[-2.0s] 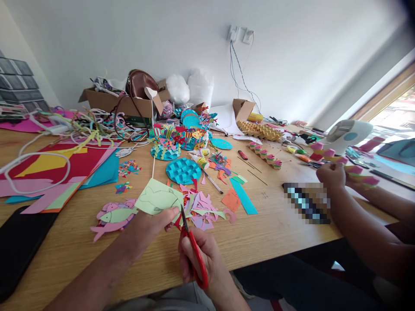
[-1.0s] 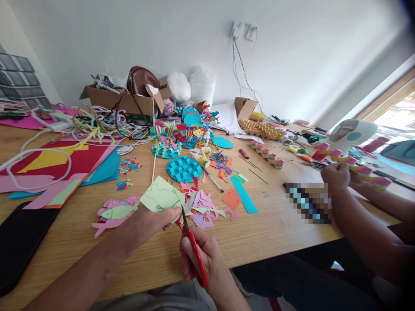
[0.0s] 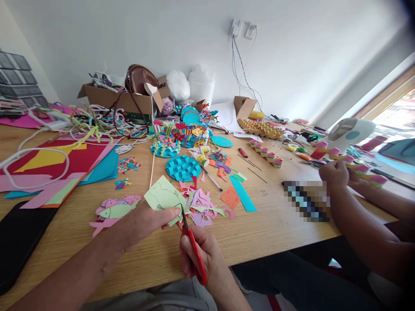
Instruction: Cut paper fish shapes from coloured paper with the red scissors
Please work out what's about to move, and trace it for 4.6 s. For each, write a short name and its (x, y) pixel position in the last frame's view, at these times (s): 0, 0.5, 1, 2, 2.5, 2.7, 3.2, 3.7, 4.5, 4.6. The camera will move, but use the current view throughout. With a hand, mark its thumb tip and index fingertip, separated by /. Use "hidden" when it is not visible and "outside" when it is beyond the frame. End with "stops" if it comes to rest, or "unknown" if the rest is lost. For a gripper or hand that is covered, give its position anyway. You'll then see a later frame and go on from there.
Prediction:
red-handled scissors: (191, 242) (192, 242) (192, 242) (193, 244) (194, 244) (193, 244) (193, 242) (200, 242) (204, 242) (204, 242)
light green paper with fish drawing: (165, 197) (166, 198) (167, 198) hidden hidden hidden (170, 201) (179, 205) (183, 207) (183, 207)
left hand: (177, 208)/(173, 216) (176, 207)/(179, 212) (177, 208)/(182, 210) unknown
right hand: (181, 233)/(182, 251) (182, 232)/(180, 250) (182, 234)/(182, 252) (182, 235)/(186, 256) (183, 235)/(186, 255) (183, 235)/(186, 257) (183, 235)/(186, 256) (190, 231)/(182, 252) (194, 229)/(184, 247) (194, 230)/(183, 247)

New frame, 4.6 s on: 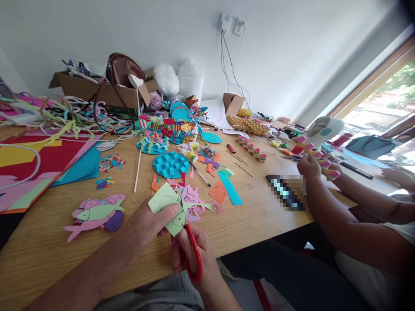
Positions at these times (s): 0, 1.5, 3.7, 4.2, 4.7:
light green paper with fish drawing: (169, 204) (172, 206) (165, 212) stops
right hand: (180, 226)/(169, 244) (182, 226)/(163, 242) (179, 234)/(178, 253) (180, 231)/(179, 251) (181, 231)/(180, 250)

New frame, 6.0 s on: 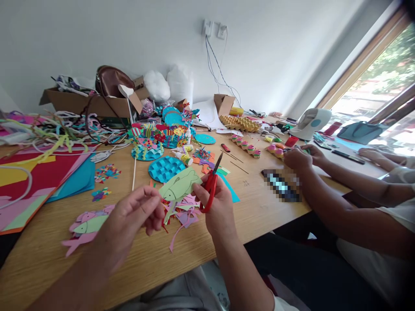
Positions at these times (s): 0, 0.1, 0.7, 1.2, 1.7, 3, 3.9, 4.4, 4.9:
red-handled scissors: (211, 184) (209, 185) (196, 194) (179, 242) (180, 236) (184, 235) (189, 240) stops
light green paper with fish drawing: (180, 186) (176, 187) (164, 192) (156, 186) (160, 188) (166, 190) (174, 196) stops
left hand: (164, 196)/(161, 204) (168, 203)/(163, 207) (169, 202)/(169, 204) (162, 195)/(164, 195) (166, 197)/(166, 196) (170, 199)/(171, 204) (169, 199)/(172, 204) (171, 197)/(171, 203) (171, 196)/(169, 202)
right hand: (193, 183)/(202, 183) (192, 183)/(199, 183) (177, 191)/(185, 191) (166, 231)/(169, 253) (168, 223)/(167, 243) (172, 224)/(174, 244) (172, 231)/(181, 250) stops

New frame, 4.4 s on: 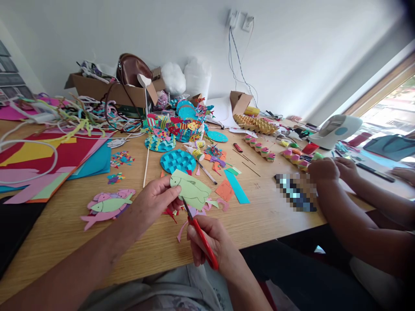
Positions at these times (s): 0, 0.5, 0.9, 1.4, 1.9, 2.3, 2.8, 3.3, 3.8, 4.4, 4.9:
light green paper with fish drawing: (190, 189) (190, 190) (191, 190) (193, 192) (192, 192) (189, 187) (183, 190) (178, 194) (179, 195) (182, 196) (184, 195)
left hand: (185, 188)/(184, 194) (186, 187)/(182, 193) (189, 187)/(186, 193) (190, 190)/(186, 195) (189, 188)/(187, 195) (188, 188)/(183, 187) (190, 199)/(190, 190) (189, 196)/(191, 196) (191, 197)/(192, 196) (192, 196)/(191, 198) (195, 197)/(197, 195)
right hand: (186, 222)/(190, 242) (184, 223)/(186, 242) (186, 221)/(189, 241) (189, 222)/(187, 241) (188, 222)/(187, 241) (191, 219)/(187, 239) (193, 214)/(185, 232) (189, 218)/(181, 234) (192, 221)/(182, 238) (190, 220)/(182, 236) (192, 218)/(184, 236)

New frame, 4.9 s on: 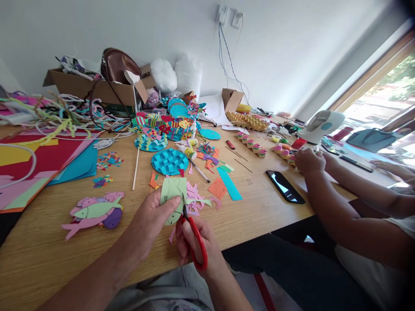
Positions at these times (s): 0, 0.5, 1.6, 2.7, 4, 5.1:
red-handled scissors: (191, 232) (189, 232) (189, 233) (188, 235) (188, 237) (191, 244)
light green paper with fish drawing: (174, 196) (172, 197) (172, 201) (170, 204) (168, 208) (175, 220)
left hand: (185, 197)/(188, 195) (183, 196)/(187, 194) (182, 200)/(182, 207) (179, 199)/(178, 200) (176, 199)/(174, 203) (183, 200)/(177, 208)
right hand: (183, 219)/(176, 238) (181, 220)/(176, 238) (181, 223)/(175, 240) (178, 224)/(175, 242) (176, 225)/(174, 243) (177, 222)/(174, 249)

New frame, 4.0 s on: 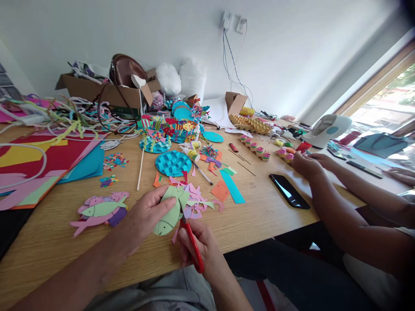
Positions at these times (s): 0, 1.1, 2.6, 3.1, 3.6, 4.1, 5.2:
red-handled scissors: (191, 238) (194, 245) (199, 261) (200, 262) (200, 262) (199, 261) (199, 266)
light green paper with fish drawing: (172, 209) (179, 221) (190, 227) (191, 226) (190, 225) (190, 225) (186, 231)
left hand: (180, 199)/(178, 204) (187, 201)/(181, 209) (187, 206)/(186, 218) (187, 206)/(182, 219) (186, 207)/(182, 219) (188, 207)/(184, 218) (183, 206)/(182, 220)
right hand: (180, 226)/(177, 244) (181, 223)/(177, 249) (184, 228)/(169, 236) (185, 227)/(170, 237) (182, 229)/(174, 243) (181, 229)/(174, 242) (180, 234)/(173, 250)

